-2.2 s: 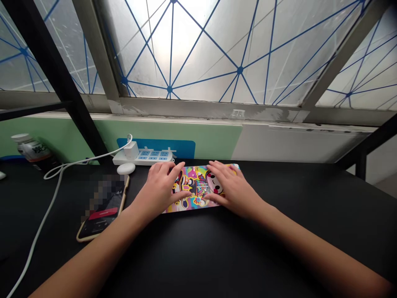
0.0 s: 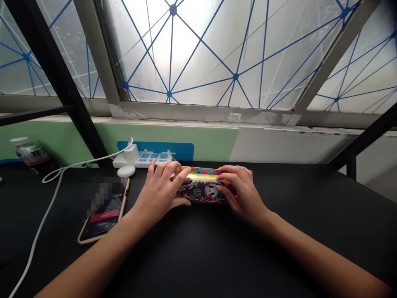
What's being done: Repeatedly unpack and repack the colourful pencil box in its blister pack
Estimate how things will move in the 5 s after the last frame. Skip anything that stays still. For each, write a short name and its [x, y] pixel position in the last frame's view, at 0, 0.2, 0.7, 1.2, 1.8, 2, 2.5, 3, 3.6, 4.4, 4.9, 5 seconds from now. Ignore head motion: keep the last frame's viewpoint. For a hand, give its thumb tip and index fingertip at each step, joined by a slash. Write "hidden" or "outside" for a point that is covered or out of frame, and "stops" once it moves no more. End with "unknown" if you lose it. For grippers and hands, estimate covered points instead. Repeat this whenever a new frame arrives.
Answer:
colourful cartoon pencil box: [197, 190] [196, 185] hidden hidden [181, 187] [189, 184] [181, 183] [182, 181] [191, 176] stops
printed cardboard backing card: [198, 175] [197, 178] [195, 184] [207, 185] [220, 184] [235, 183] [235, 184] [242, 184] [249, 187] [200, 205] [197, 203] [197, 203]
clear plastic blister tray: [197, 188] [196, 184] hidden hidden [182, 187] [190, 185] [182, 183] [182, 182] [194, 177] stops
left hand: [185, 196]/[187, 169] [181, 188]/[183, 177] [188, 198]/[185, 178] [189, 197]/[179, 172] [190, 197]/[179, 174] [189, 196]/[178, 173] [175, 184]/[171, 174] [186, 186]/[185, 176] [179, 184]/[176, 171] [190, 180]/[190, 171] [182, 173]/[178, 159] [178, 173]/[175, 160]
right hand: [220, 185]/[218, 180] [216, 189]/[209, 182] [204, 201]/[196, 186] [215, 208]/[205, 185] [203, 202]/[194, 185] [222, 196]/[209, 185] [224, 193]/[210, 183] [217, 190]/[205, 180] [230, 194]/[207, 185] [163, 227]/[165, 218] [182, 194]/[185, 201] [198, 175]/[199, 180]

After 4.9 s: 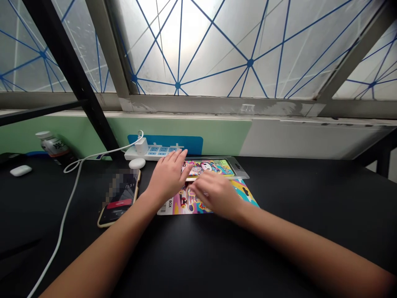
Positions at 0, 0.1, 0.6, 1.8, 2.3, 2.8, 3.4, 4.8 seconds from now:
colourful cartoon pencil box: [201, 169] [201, 169] [200, 169] [207, 203] [212, 203] [216, 206] [212, 202] [209, 200]
left hand: [191, 165]/[188, 151] [188, 166]/[184, 153] [187, 170]/[185, 160] [178, 219]/[181, 204] [180, 219]/[174, 177] [181, 219]/[172, 176] [178, 202]/[175, 203] [170, 200]/[180, 193]
right hand: [192, 185]/[195, 193] [208, 168]/[209, 174] [217, 174]/[216, 162] [238, 227]/[234, 210] [246, 191]/[241, 191] [260, 192]/[248, 192] [243, 193]/[244, 190] [209, 200]/[211, 189]

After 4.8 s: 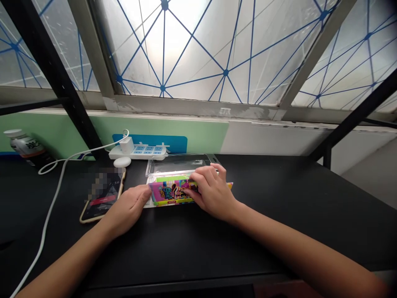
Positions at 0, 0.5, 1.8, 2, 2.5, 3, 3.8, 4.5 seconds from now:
colourful cartoon pencil box: [188, 190] [193, 191] [182, 159] [184, 163] [183, 165] [180, 163] [171, 167] [172, 177]
printed cardboard backing card: [186, 175] [186, 175] [186, 175] [186, 175] [186, 175] [188, 188] [209, 208] [238, 182]
clear plastic blister tray: [182, 165] [182, 165] [182, 165] [182, 165] [182, 165] [182, 165] [171, 165] [173, 175]
left hand: [154, 191]/[163, 186] [163, 207]/[162, 183] [169, 166]/[162, 150] [167, 169]/[161, 157] [183, 173]/[180, 166] [178, 167]/[173, 158] [172, 164]/[171, 165] [181, 174]/[183, 167]
right hand: [187, 189]/[189, 180] [226, 233]/[216, 193] [207, 163]/[207, 153] [206, 167]/[206, 157] [206, 172]/[201, 167] [192, 214]/[183, 186] [203, 180]/[213, 180] [214, 171]/[218, 172]

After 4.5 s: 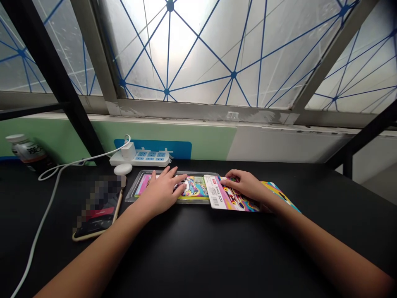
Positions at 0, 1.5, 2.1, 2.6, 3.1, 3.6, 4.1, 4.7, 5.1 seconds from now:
colourful cartoon pencil box: [176, 187] [195, 190] hidden hidden hidden [197, 177] [198, 187] [200, 183] [203, 184]
printed cardboard backing card: [249, 195] [249, 194] [210, 190] [205, 190] [205, 192] [199, 168] [199, 200] [200, 190] [204, 174]
clear plastic blister tray: [176, 188] [194, 191] hidden hidden hidden [196, 178] [197, 188] [199, 185] [203, 185]
left hand: [186, 184]/[187, 176] [178, 165]/[182, 167] [152, 155]/[172, 158] [172, 174]/[173, 163] [167, 172]/[161, 162] [153, 156]/[161, 169] [185, 178]/[182, 174] [190, 198]/[190, 168] [195, 202]/[194, 170]
right hand: [222, 181]/[226, 182] [232, 185]/[232, 178] [180, 189]/[182, 172] [217, 181]/[217, 175] [224, 182]/[227, 179] [229, 181]/[239, 181] [226, 200]/[212, 186] [220, 200]/[219, 168] [221, 200]/[226, 171]

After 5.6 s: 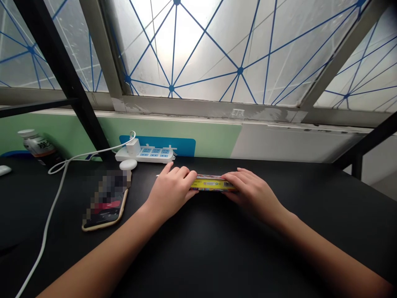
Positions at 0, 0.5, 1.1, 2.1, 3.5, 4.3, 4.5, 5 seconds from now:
colourful cartoon pencil box: [205, 184] [195, 184] [185, 184] [184, 177] [195, 175] [196, 173] [194, 169] [195, 215]
printed cardboard backing card: [205, 176] [205, 184] [229, 184] [290, 197] [195, 203] stops
clear plastic blister tray: [205, 183] [194, 184] [183, 184] [195, 178] stops
left hand: [195, 190]/[192, 180] [205, 200]/[196, 173] [200, 196]/[190, 169] [183, 180]/[179, 165] [188, 177]/[181, 164] [183, 174]/[180, 156] [180, 173]/[178, 160] [168, 236]/[173, 206]
right hand: [226, 190]/[220, 180] [209, 219]/[200, 185] [231, 200]/[224, 185] [269, 193]/[251, 178] [209, 174]/[210, 170] [211, 180]/[214, 166] [215, 174]/[215, 164] [234, 230]/[225, 219]

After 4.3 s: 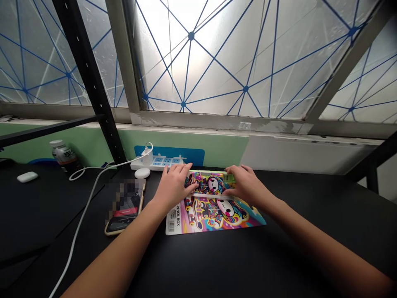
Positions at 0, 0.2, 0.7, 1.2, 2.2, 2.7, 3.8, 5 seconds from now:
colourful cartoon pencil box: [207, 183] [206, 179] [210, 224] [215, 226] [224, 225] [216, 222] [220, 223] [204, 182]
left hand: [196, 183]/[192, 166] [193, 182]/[191, 170] [185, 244]/[189, 214] [181, 244]/[176, 198] [186, 236]/[185, 214] [187, 240]/[175, 198] [181, 229]/[177, 201] [192, 186]/[182, 175]
right hand: [222, 189]/[225, 176] [227, 184]/[227, 174] [248, 240]/[239, 229] [250, 227]/[244, 215] [256, 221]/[253, 204] [219, 211]/[219, 206] [266, 266]/[252, 210] [232, 188]/[227, 181]

